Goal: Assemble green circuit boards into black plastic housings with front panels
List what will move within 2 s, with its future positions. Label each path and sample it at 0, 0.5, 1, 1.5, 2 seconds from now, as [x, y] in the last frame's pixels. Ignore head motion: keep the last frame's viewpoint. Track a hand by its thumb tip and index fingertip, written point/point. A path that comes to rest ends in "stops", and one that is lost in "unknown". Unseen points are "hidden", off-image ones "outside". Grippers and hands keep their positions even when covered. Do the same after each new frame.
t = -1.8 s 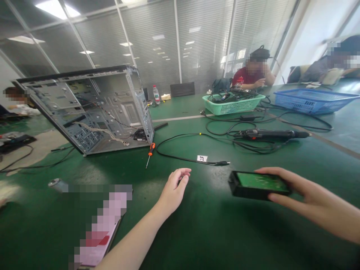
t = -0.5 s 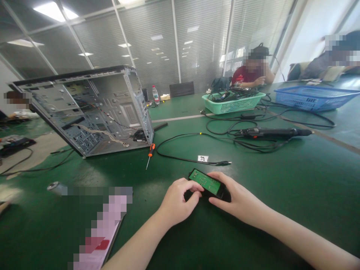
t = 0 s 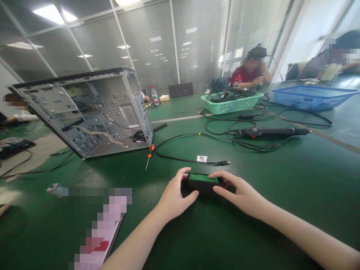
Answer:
black plastic housing with green circuit board: [204, 184] [211, 186] [208, 181] [205, 183] [206, 187]
left hand: [196, 194]/[192, 171] [202, 192]/[197, 189] [199, 186]/[194, 179] [196, 193]/[192, 180] [192, 189]/[191, 174]
right hand: [215, 188]/[209, 178] [220, 168]/[217, 187] [221, 177]/[214, 178] [219, 192]/[211, 177] [213, 210]/[207, 178]

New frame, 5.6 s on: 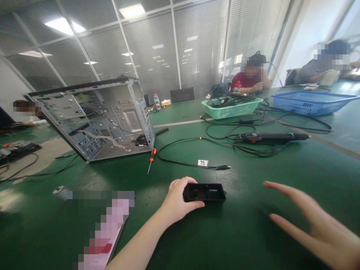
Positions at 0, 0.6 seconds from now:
left hand: [202, 205]/[197, 188] [189, 178]/[197, 188]

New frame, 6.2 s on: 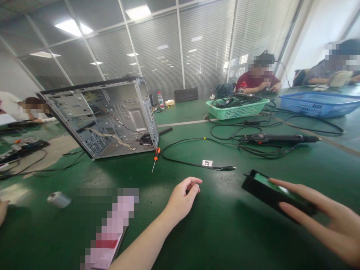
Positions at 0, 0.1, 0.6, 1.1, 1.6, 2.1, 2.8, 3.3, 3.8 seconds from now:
black plastic housing with green circuit board: hidden [240, 192] [211, 192] [212, 191] [213, 192] [215, 190] [213, 188] [210, 185] [210, 188]
left hand: [197, 186]/[202, 183] [196, 184]/[199, 178] [198, 192]/[200, 181] [208, 202]/[202, 186] [207, 194]/[201, 178] [209, 208]/[203, 180] [201, 188]/[198, 175] [193, 176]/[197, 171] [200, 191]/[197, 174]

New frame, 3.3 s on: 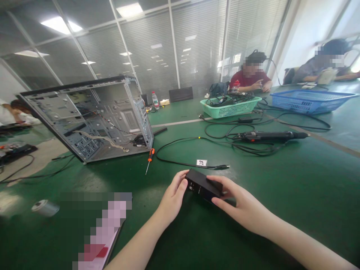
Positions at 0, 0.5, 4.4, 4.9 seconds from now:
left hand: [186, 178]/[190, 172] [194, 192]/[190, 175] [194, 195]/[198, 187] [194, 195]/[198, 187]
right hand: [214, 198]/[207, 178] [223, 200]/[204, 182] unknown

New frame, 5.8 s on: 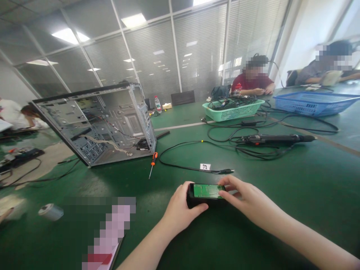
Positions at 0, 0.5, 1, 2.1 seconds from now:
black plastic housing with green circuit board: [207, 194] [209, 196] [226, 207] [208, 203]
left hand: [205, 206]/[199, 188] [204, 208]/[201, 190] [217, 224]/[221, 217] [213, 217]/[208, 196]
right hand: [222, 192]/[220, 189] [224, 193]/[219, 188] [222, 188]/[217, 184] [207, 205]/[202, 195]

